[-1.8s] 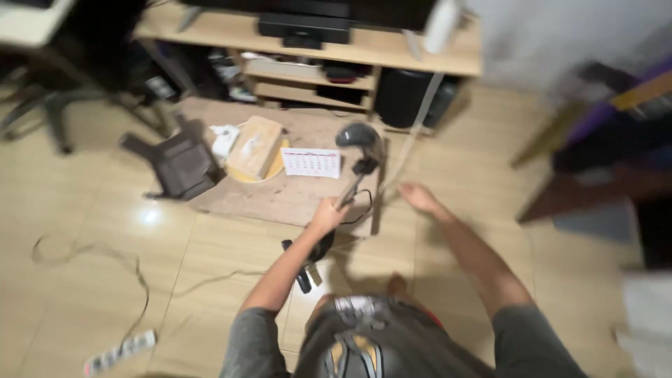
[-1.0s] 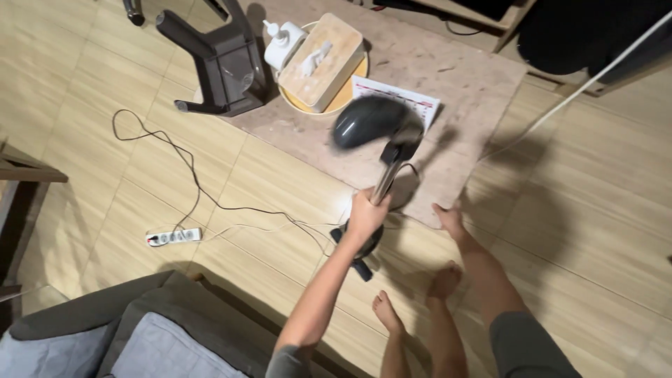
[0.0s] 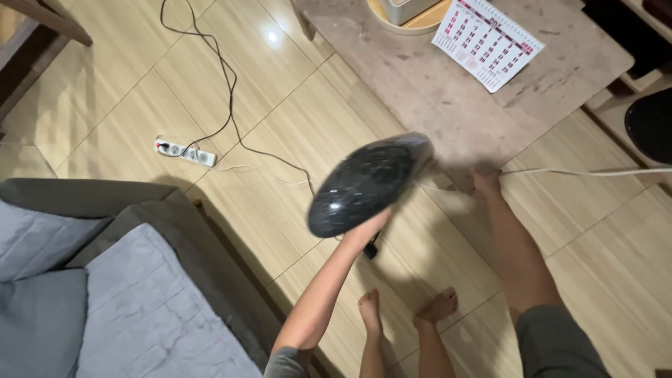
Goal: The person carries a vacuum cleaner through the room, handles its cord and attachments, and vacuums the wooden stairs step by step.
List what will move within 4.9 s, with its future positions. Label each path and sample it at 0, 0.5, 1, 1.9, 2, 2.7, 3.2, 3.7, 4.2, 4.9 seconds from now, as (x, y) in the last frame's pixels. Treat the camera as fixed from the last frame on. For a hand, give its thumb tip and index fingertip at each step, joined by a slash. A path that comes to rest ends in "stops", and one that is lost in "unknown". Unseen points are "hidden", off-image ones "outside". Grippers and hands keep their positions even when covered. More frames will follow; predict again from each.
black stick vacuum cleaner: (370, 200) (266, 209) outside outside outside outside outside outside outside outside
low wooden coffee table: (462, 63) (468, 6) stops
left hand: (392, 190)/(392, 175) (295, 207)/(290, 211) outside/(16, 123) outside outside outside outside outside outside outside
right hand: (458, 170)/(468, 165) (339, 189)/(340, 187) (188, 140)/(193, 119) outside outside outside outside outside outside outside

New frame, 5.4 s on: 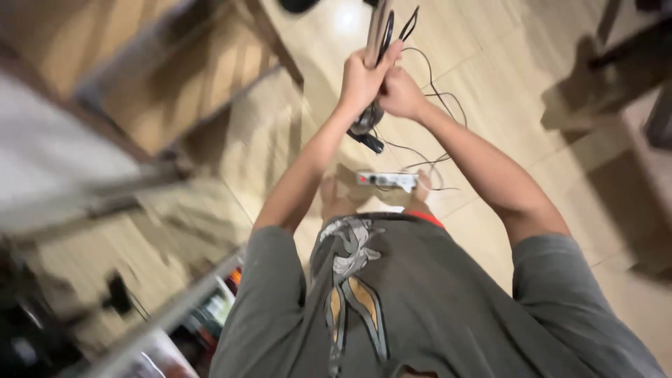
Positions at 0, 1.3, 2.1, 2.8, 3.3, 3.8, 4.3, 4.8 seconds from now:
black stick vacuum cleaner: (370, 73) (405, 178) (326, 152) (256, 68) (235, 51) (192, 12) outside outside
left hand: (398, 53)/(394, 62) (407, 208)/(408, 201) (323, 177)/(329, 172) (245, 82)/(244, 87) (216, 63)/(216, 71) (195, 37)/(199, 46) (175, 14)/(176, 19) outside
right hand: (376, 99)/(371, 90) (383, 184)/(389, 182) (309, 159)/(321, 154) (240, 87)/(256, 84) (211, 75)/(232, 80) (192, 40)/(213, 32) outside outside

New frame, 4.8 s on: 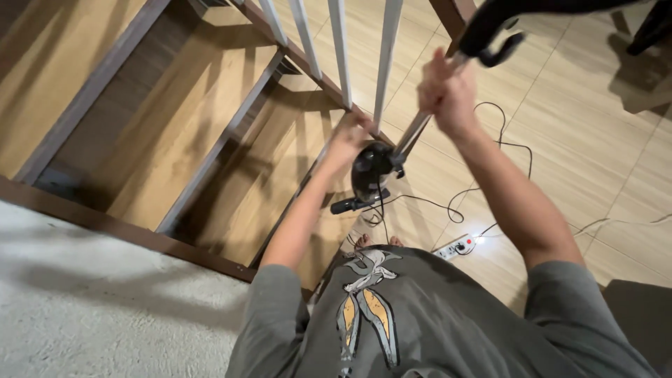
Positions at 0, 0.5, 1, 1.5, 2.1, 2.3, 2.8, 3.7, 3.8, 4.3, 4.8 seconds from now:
black stick vacuum cleaner: (404, 142) (441, 142) (446, 145) (435, 137) (418, 126) (417, 140) (431, 186) (465, 195) (453, 193) (479, 211) (484, 204)
left hand: (372, 130)/(372, 122) (395, 152)/(392, 148) (405, 152)/(397, 150) (401, 161)/(398, 137) (425, 129)/(421, 131) (415, 148)/(412, 149) (435, 170)/(443, 164) (467, 182)/(471, 172) (468, 180)/(470, 175) (470, 220)/(448, 210) (532, 228)/(522, 204)
right hand: (439, 57)/(444, 84) (539, 35)/(524, 80) (522, 57)/(517, 95) (469, 67)/(480, 89) (414, 89)/(433, 104) (420, 116)/(433, 133) (446, 179)/(440, 176) (512, 184)/(490, 190) (540, 183)/(515, 195) (525, 229)/(519, 225) (564, 229)/(558, 219)

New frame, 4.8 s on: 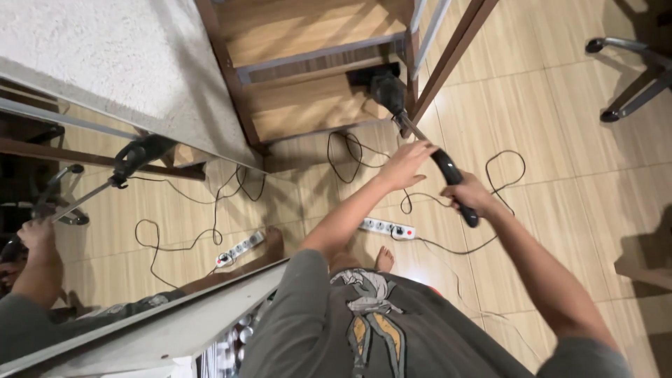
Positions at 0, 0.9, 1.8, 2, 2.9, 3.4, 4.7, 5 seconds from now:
black stick vacuum cleaner: (410, 124) (347, 135) (343, 135) (313, 142) (315, 147) (339, 136) (275, 48) (256, 46)
left hand: (424, 176)/(433, 146) (367, 155)/(374, 150) (376, 151)/(384, 145) (347, 155)/(352, 144) (333, 145)/(335, 147) (366, 101)/(386, 115) (311, 38)/(324, 50) (279, 45)/(295, 58)
right hand: (442, 193)/(446, 186) (386, 190)/(386, 182) (400, 185)/(402, 178) (370, 183)/(368, 171) (355, 184)/(357, 178) (382, 165)/(380, 150) (317, 88)/(319, 78) (286, 90)/(291, 84)

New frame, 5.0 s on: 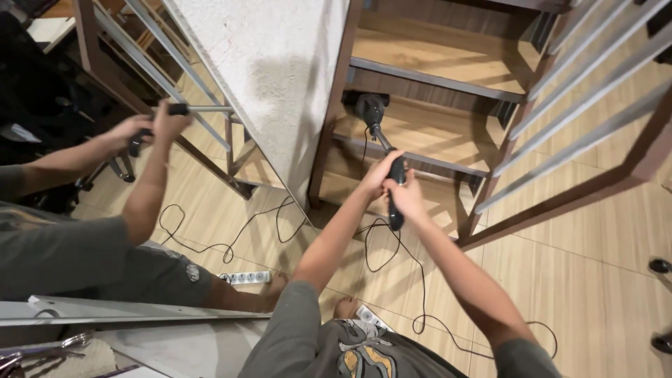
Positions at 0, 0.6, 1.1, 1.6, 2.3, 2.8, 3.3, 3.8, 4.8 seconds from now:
black stick vacuum cleaner: (381, 141) (396, 156) (414, 186) (440, 170) (503, 202) (503, 179) (515, 172) (558, 125) (553, 67)
left hand: (401, 149)/(406, 163) (430, 185)/(428, 198) (452, 221)/(452, 232) (462, 211)/(458, 220) (521, 240)/(509, 243) (501, 205)/(498, 221) (550, 194)/(549, 209) (609, 172)/(594, 191) (568, 87)/(567, 109)
right hand: (386, 181)/(391, 178) (414, 208)/(416, 204) (429, 246)/(429, 243) (435, 226)/(437, 226) (492, 260)/(496, 253) (497, 239)/(498, 234) (520, 237)/(523, 233) (556, 234)/(565, 227) (570, 117)/(565, 118)

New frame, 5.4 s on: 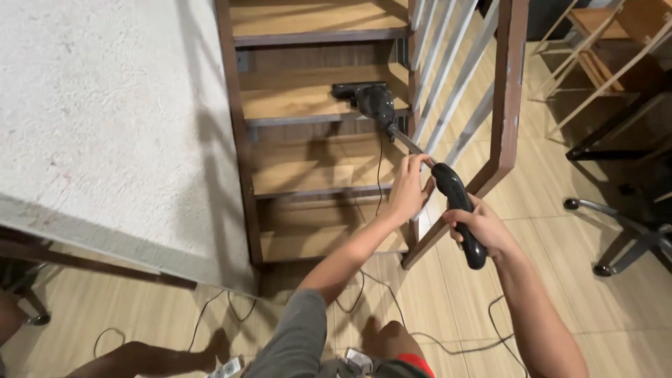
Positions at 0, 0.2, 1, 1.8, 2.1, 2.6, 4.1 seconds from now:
black stick vacuum cleaner: (404, 142) (393, 147) (346, 123) (314, 129) (290, 119) (306, 138) (297, 53)
left hand: (431, 177)/(426, 155) (428, 182)/(428, 158) (366, 156)/(369, 134) (340, 155)/(343, 131) (303, 161)/(298, 140) (325, 167)/(326, 165) (336, 70)/(340, 83)
right hand: (447, 215)/(449, 208) (448, 218)/(449, 212) (374, 178)/(377, 172) (360, 176)/(359, 168) (306, 159)/(309, 156) (341, 183)/(343, 176) (331, 118)/(331, 110)

